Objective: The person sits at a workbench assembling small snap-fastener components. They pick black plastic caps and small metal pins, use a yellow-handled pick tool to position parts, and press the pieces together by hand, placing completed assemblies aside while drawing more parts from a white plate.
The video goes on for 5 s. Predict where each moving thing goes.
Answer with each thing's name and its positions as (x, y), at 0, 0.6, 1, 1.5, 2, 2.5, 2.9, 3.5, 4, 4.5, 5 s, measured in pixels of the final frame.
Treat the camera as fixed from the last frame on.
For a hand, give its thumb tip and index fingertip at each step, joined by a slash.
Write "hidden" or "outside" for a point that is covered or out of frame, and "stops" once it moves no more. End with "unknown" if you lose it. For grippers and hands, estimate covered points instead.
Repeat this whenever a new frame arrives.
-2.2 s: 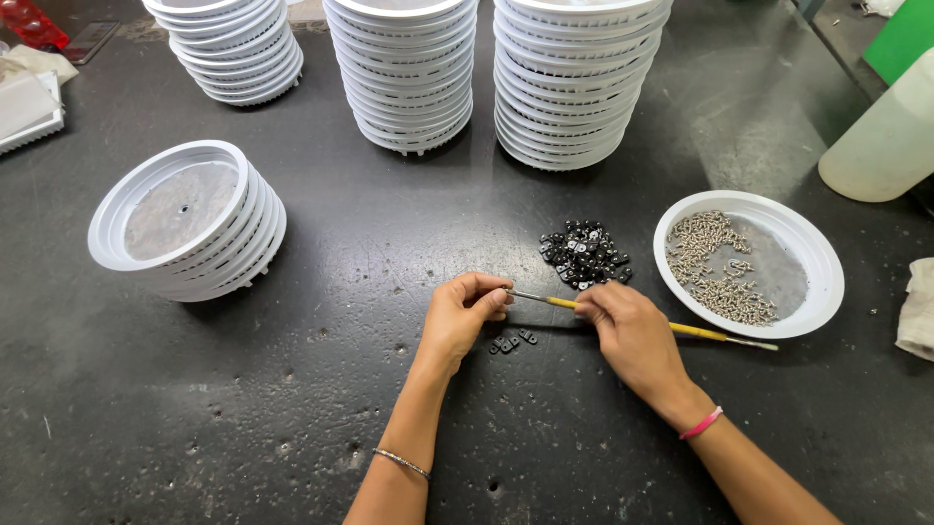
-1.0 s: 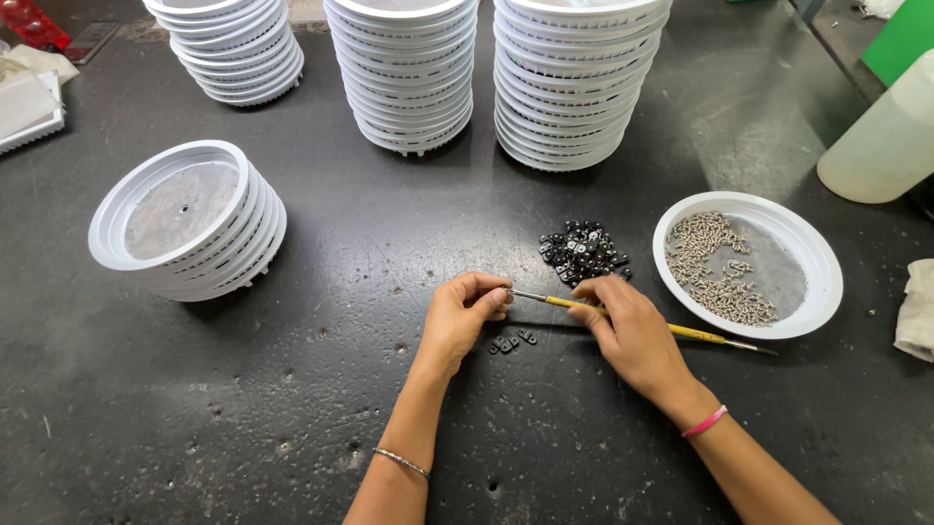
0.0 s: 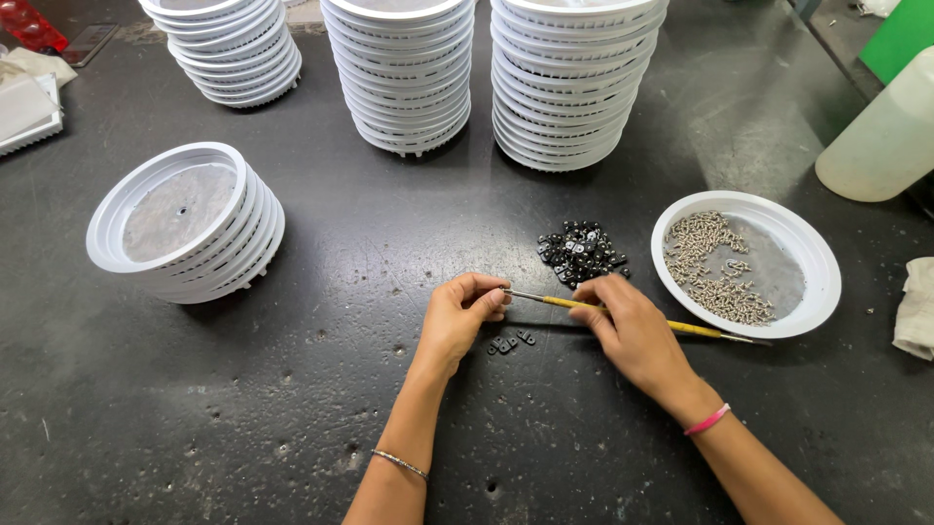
yellow-handled pick tool: (639, 318) (639, 321) (640, 321) (640, 321) (653, 342) (651, 367) stops
small black plastic cap: (505, 290) (506, 290) (508, 291) (506, 289) (529, 304) (577, 292) hidden hidden hidden hidden hidden
small black plastic cap: hidden hidden hidden hidden hidden hidden hidden hidden (514, 303) (530, 300) (560, 311)
left hand: (501, 291)/(507, 285) (501, 291)/(507, 286) (502, 293)/(506, 285) (500, 292)/(506, 284) (520, 302)/(530, 281) (531, 303)/(530, 279) (491, 290)/(492, 280) (512, 340)/(504, 328) (513, 306)/(506, 299) (523, 308)/(527, 291) (552, 319)/(552, 311)
right hand: (580, 310)/(586, 300) (577, 315)/(590, 300) (579, 311)/(585, 301) (587, 304)/(587, 307) (570, 314)/(571, 293) (587, 302)/(584, 284) (621, 276)/(618, 258) (699, 245)/(698, 230) (680, 277)/(693, 252) (695, 254)/(701, 248) (583, 313)/(578, 305)

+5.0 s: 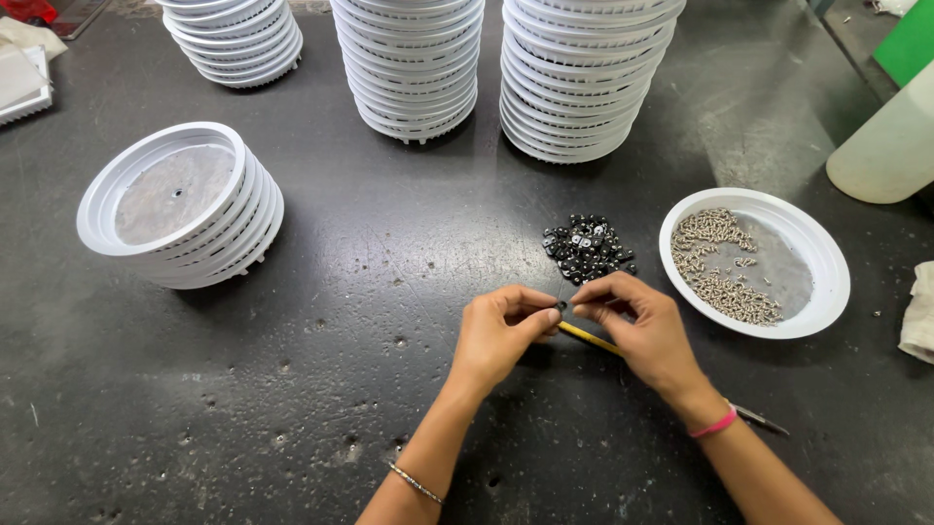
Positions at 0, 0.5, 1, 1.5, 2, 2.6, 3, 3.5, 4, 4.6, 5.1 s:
small black plastic cap: (562, 305) (566, 312) (569, 313) (573, 316) (543, 294) (533, 280) (534, 278) (536, 286) (542, 288) (564, 305) (546, 294)
left hand: (553, 313)/(553, 305) (561, 320)/(559, 312) (561, 323)/(559, 312) (566, 324)/(567, 312) (541, 298)/(535, 290) (531, 285)/(541, 274) (527, 283)/(541, 276) (535, 291)/(540, 286) (539, 293)/(544, 291) (559, 308)/(567, 307) (545, 298)/(549, 296)
right hand: (585, 307)/(580, 299) (581, 315)/(576, 309) (577, 317)/(572, 302) (589, 317)/(573, 309) (708, 253)/(720, 234) (707, 272)/(719, 270) (715, 273)/(718, 269) (644, 270)/(649, 261) (613, 292)/(613, 285) (592, 308)/(588, 302) (594, 306)/(576, 296)

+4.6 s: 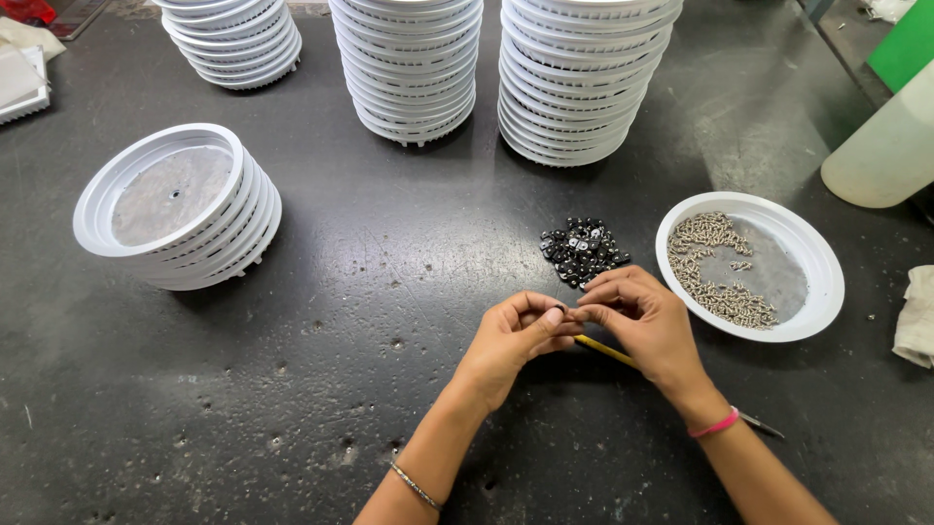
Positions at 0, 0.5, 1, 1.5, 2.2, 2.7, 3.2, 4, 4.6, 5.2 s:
yellow-handled pick tool: (644, 367) (644, 367) (644, 367) (644, 367) (644, 367) (644, 367) (644, 367) (645, 363) (643, 336) (645, 333)
small black plastic cap: (560, 308) (543, 296) (547, 297) (561, 303) (564, 307) (566, 313) (576, 313) (493, 264) (506, 274) (508, 281)
left hand: (556, 311)/(564, 310) (541, 301)/(546, 299) (543, 300)/(551, 299) (556, 308)/(554, 307) (553, 310)/(555, 310) (559, 317)/(558, 314) (573, 322)/(571, 311) (491, 269)/(493, 260) (500, 275)/(510, 270) (505, 281)/(513, 278)
right hand: (588, 311)/(585, 305) (590, 309)/(573, 299) (593, 307)/(577, 295) (590, 310)/(577, 295) (576, 316)/(577, 302) (580, 317)/(574, 302) (597, 310)/(581, 302) (571, 331)/(578, 323) (568, 311)/(572, 298) (573, 312)/(575, 298)

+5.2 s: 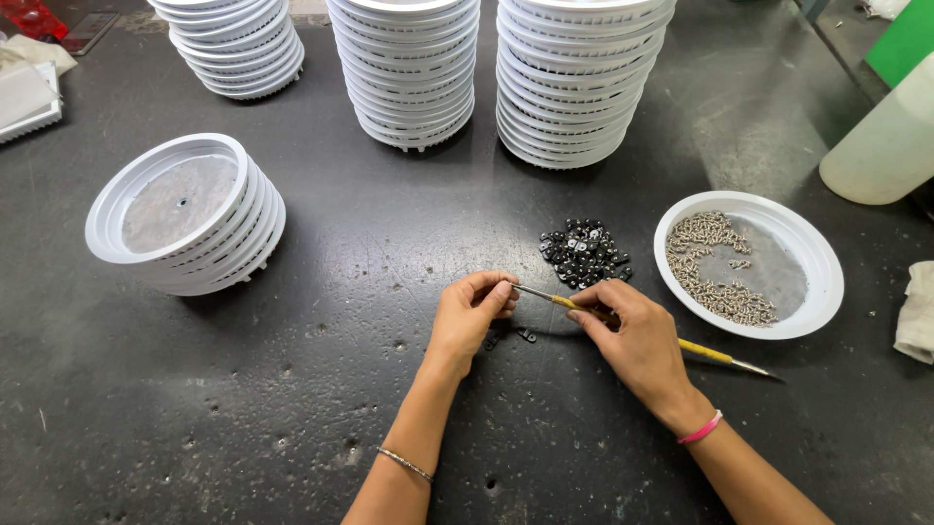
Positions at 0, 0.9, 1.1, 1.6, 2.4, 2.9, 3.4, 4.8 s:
right hand: (575, 314)/(577, 300) (579, 311)/(578, 313) (575, 317)/(585, 305) (573, 319)/(585, 300) (585, 305)/(585, 301) stops

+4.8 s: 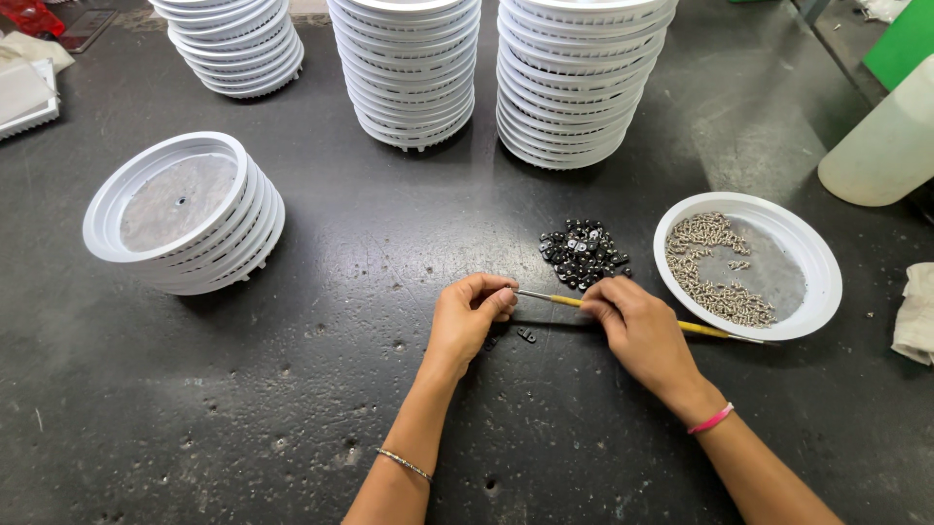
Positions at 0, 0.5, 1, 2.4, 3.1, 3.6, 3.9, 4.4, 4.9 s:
yellow-handled pick tool: (648, 319) (647, 320) (648, 318) (650, 320) (658, 364) (649, 365) (649, 365) (655, 355) (656, 364)
small black plastic cap: (514, 290) (515, 290) (515, 290) (506, 284) (556, 311) hidden hidden hidden hidden
left hand: (510, 292)/(515, 286) (510, 292)/(515, 286) (510, 293)/(515, 287) (505, 289)/(515, 278) (544, 311)/(547, 307) (518, 287)/(517, 282) (507, 304)/(501, 297) (526, 342)/(521, 328) (535, 347)/(532, 330)
right hand: (587, 305)/(589, 300) (588, 306)/(590, 301) (589, 304)/(591, 300) (593, 304)/(593, 299) (566, 321)/(561, 300) (619, 274)/(626, 245) (581, 310)/(578, 290) (574, 331)/(578, 321) (654, 267)/(657, 259)

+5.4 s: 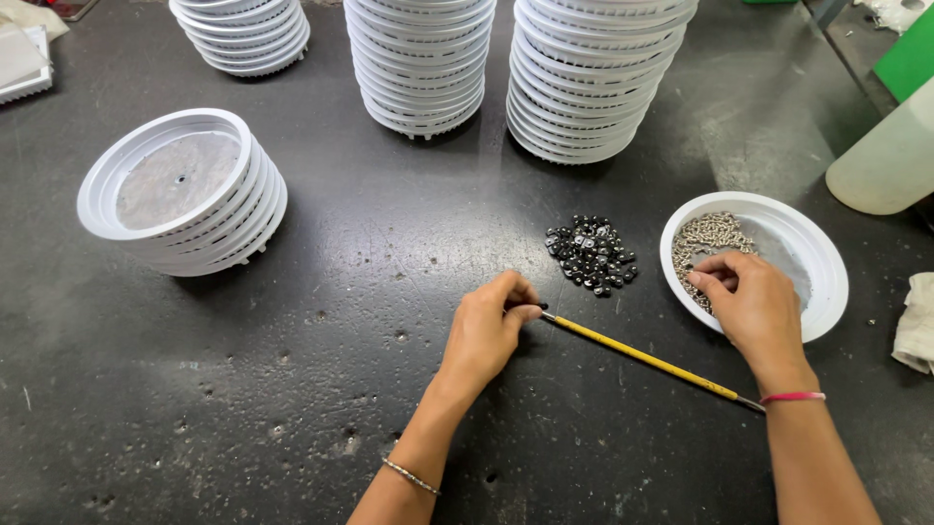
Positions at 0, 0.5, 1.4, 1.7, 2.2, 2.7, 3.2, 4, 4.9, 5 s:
small black plastic cap: (541, 306) (536, 296) (565, 301) (568, 306) (570, 311) (559, 314) (518, 293) (491, 296) (511, 308) (515, 311)
left hand: (533, 308)/(529, 298) (528, 301)/(531, 287) (558, 308)/(557, 302) (563, 312)/(559, 307) (562, 319)/(559, 312) (553, 322)/(554, 309) (506, 290)/(504, 288) (504, 283)/(512, 271) (518, 299)/(515, 294) (517, 308)/(514, 305)
right hand: (694, 278)/(703, 271) (689, 286)/(693, 274) (600, 302)/(597, 288) (586, 312)/(583, 301) (585, 313)/(580, 297) (571, 313)/(562, 307) (710, 268)/(710, 252) (688, 271)/(677, 267) (584, 291)/(577, 280) (568, 302)/(564, 293)

